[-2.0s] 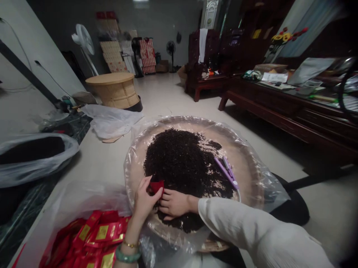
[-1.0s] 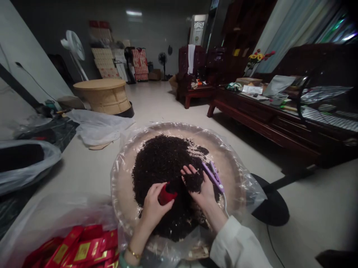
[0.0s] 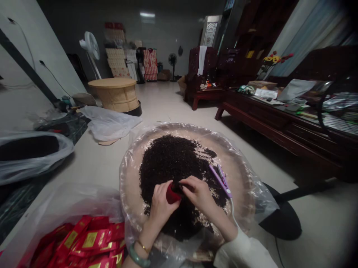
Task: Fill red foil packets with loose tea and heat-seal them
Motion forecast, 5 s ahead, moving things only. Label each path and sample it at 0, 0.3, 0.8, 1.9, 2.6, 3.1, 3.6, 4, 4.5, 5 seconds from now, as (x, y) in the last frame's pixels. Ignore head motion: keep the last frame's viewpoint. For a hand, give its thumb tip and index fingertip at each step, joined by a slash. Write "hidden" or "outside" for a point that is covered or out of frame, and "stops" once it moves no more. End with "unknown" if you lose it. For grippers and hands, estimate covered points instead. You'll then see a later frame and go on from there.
red foil packet with gold label: (173, 194) (173, 195) (171, 203) (179, 210) (180, 211) (178, 210) (178, 214) (177, 213) (176, 216) (176, 217)
purple heat sealer: (220, 180) (220, 180) (220, 180) (220, 180) (217, 172) (202, 179) (185, 192) stops
left hand: (176, 196)/(172, 181) (177, 196)/(171, 182) (175, 210)/(172, 201) (184, 199)/(182, 204) (188, 212)/(184, 205) (187, 208)/(183, 203) (184, 201)/(182, 200) (172, 191)/(182, 200) (169, 186)/(183, 200) (169, 188)/(184, 201)
right hand: (182, 186)/(178, 183) (184, 188)/(184, 179) (175, 204)/(176, 200) (182, 181)/(182, 182) (213, 174)/(219, 167) (203, 184)/(199, 174) (185, 194)/(181, 191) (185, 193)/(181, 191) (183, 195)/(180, 194) (185, 195)/(181, 189)

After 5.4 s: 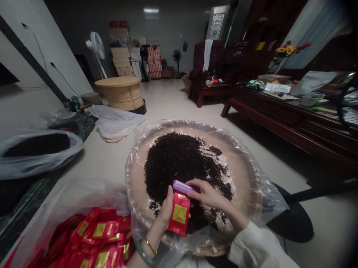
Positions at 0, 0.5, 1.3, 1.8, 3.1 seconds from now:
red foil packet with gold label: (180, 213) (180, 215) (176, 213) (178, 222) hidden
purple heat sealer: (186, 188) (187, 194) (207, 180) (220, 191) (220, 191)
left hand: (173, 186)/(187, 199) (169, 186)/(187, 200) (164, 188)/(182, 199) (169, 192)/(187, 205) (138, 240)/(134, 223)
right hand: (188, 193)/(184, 188) (187, 195)/(184, 191) (206, 183)/(205, 177) (177, 194)/(179, 194) (191, 200)/(189, 199)

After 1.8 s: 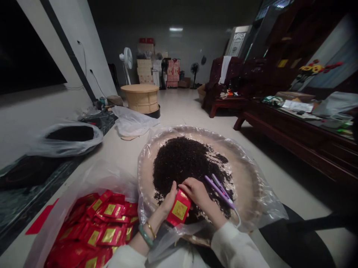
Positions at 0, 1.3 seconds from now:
left hand: (174, 181)/(189, 198) (140, 223)/(139, 209)
right hand: (180, 185)/(183, 187) (192, 190)/(191, 193)

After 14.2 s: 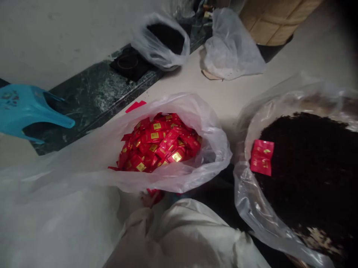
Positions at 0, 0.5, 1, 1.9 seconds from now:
stack of empty red foil packets: hidden hidden (196, 216) (310, 203)

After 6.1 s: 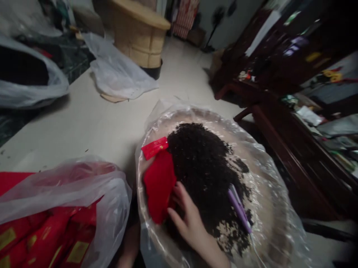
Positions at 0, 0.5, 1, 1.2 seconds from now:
stack of empty red foil packets: (159, 185) (195, 261) (216, 239) (216, 239)
empty red packet with gold label: hidden outside (202, 245) (208, 235)
right hand: (173, 209)/(177, 185) (208, 259)/(199, 233) (229, 254)/(223, 248) (239, 259)/(233, 248)

